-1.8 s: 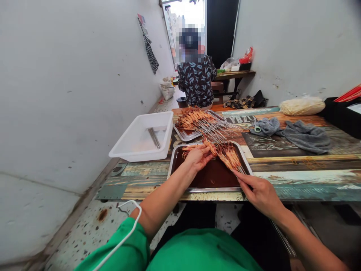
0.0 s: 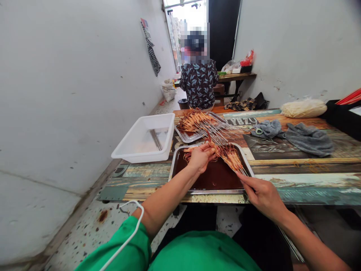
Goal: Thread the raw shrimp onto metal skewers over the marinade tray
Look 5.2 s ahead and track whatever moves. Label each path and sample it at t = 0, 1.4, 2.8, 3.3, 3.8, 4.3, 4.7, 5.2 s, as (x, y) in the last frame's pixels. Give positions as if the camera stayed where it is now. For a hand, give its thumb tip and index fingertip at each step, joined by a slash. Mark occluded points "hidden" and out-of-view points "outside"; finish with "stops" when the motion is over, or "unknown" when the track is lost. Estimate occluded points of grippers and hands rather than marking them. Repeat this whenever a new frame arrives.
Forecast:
marinated raw shrimp piece: (213, 148) (213, 147) (221, 153) (222, 156) (221, 155) (222, 155) stops
left hand: (217, 149)/(215, 146) (219, 147)/(216, 145) (217, 149)/(217, 147) (220, 153)/(221, 152) (216, 150)/(216, 150) (219, 151)/(220, 151) stops

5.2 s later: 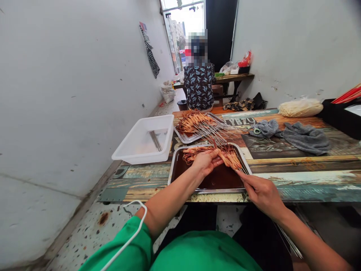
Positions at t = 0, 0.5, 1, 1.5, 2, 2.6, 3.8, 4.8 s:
thin metal skewer: (252, 194) (253, 196) (252, 196) (253, 197) (256, 199) stops
marinated raw shrimp piece: (223, 157) (223, 159) (224, 161) (224, 162) (224, 165) (225, 166) (224, 167) (222, 166)
left hand: (219, 152)/(220, 152) (218, 152)/(220, 153) (219, 155)/(221, 156) (219, 155)/(222, 156) (221, 158)/(220, 160) (222, 159)/(222, 163) (223, 164)/(221, 163) (223, 168)/(223, 168)
right hand: (245, 181)/(235, 172) (245, 182)/(234, 173) (244, 182)/(233, 173) (244, 183)/(234, 174) (245, 179)/(242, 175) (244, 184)/(244, 186) (246, 180)/(242, 180) (243, 178)/(243, 181)

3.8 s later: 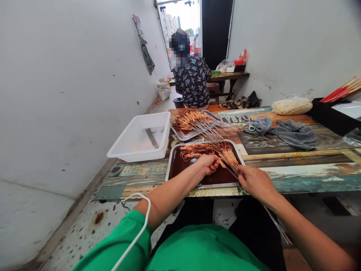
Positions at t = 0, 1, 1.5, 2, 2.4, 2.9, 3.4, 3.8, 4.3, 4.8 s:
marinated raw shrimp piece: hidden hidden hidden hidden (200, 149) (199, 143) (209, 149) (207, 148) stops
left hand: (220, 160)/(218, 159) (219, 163)/(219, 163) (194, 153)/(196, 152) unknown
right hand: (242, 174)/(237, 174) (238, 173)/(238, 176) (235, 172)/(232, 170) (234, 173)/(230, 169) (235, 173)/(230, 169) (235, 172)/(230, 168) (233, 174)/(227, 168) stops

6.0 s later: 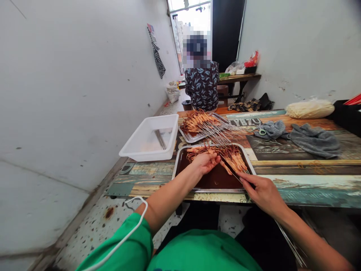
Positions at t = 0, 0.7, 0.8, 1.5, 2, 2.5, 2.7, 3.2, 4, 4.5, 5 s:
left hand: (216, 154)/(215, 152) (216, 153)/(219, 151) (216, 152)/(218, 150) (214, 150)/(215, 148) (215, 149)/(216, 148) (217, 149)/(217, 148) (218, 149)/(218, 149) (219, 150)/(219, 150) (217, 152)/(218, 152) (219, 151)/(220, 151) (223, 153)/(223, 154)

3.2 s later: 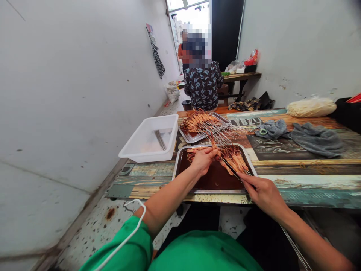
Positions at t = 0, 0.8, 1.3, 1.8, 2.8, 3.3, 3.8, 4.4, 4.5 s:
marinated raw shrimp piece: (215, 150) (217, 151) (218, 152) (221, 153) (223, 156) (225, 158) (228, 161) (226, 164) (226, 164)
left hand: (219, 150)/(220, 151) (218, 152)/(218, 152) (220, 151)/(220, 151) (224, 154)/(224, 154) (220, 151)/(219, 152) (222, 153)/(221, 154) (224, 155)/(224, 155) (224, 159)/(224, 161) (224, 160)/(224, 162)

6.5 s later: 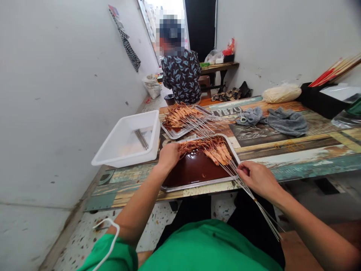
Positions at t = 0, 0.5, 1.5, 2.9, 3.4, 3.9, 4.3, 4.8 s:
marinated raw shrimp piece: hidden hidden hidden (179, 151) (205, 154) (209, 144) (208, 143) (202, 138)
left hand: (184, 149)/(180, 152) (187, 149)/(182, 152) (221, 168)/(229, 162) (178, 152)/(178, 153) (208, 152)/(205, 152) (212, 144)/(211, 142) (211, 142)/(209, 141) (204, 137)/(204, 135)
right hand: (240, 170)/(239, 173) (238, 169)/(238, 173) (243, 167)/(243, 171) (234, 165)/(232, 161) (235, 164)/(231, 160) (232, 166)/(226, 160) (231, 168)/(225, 160) (230, 169)/(223, 161)

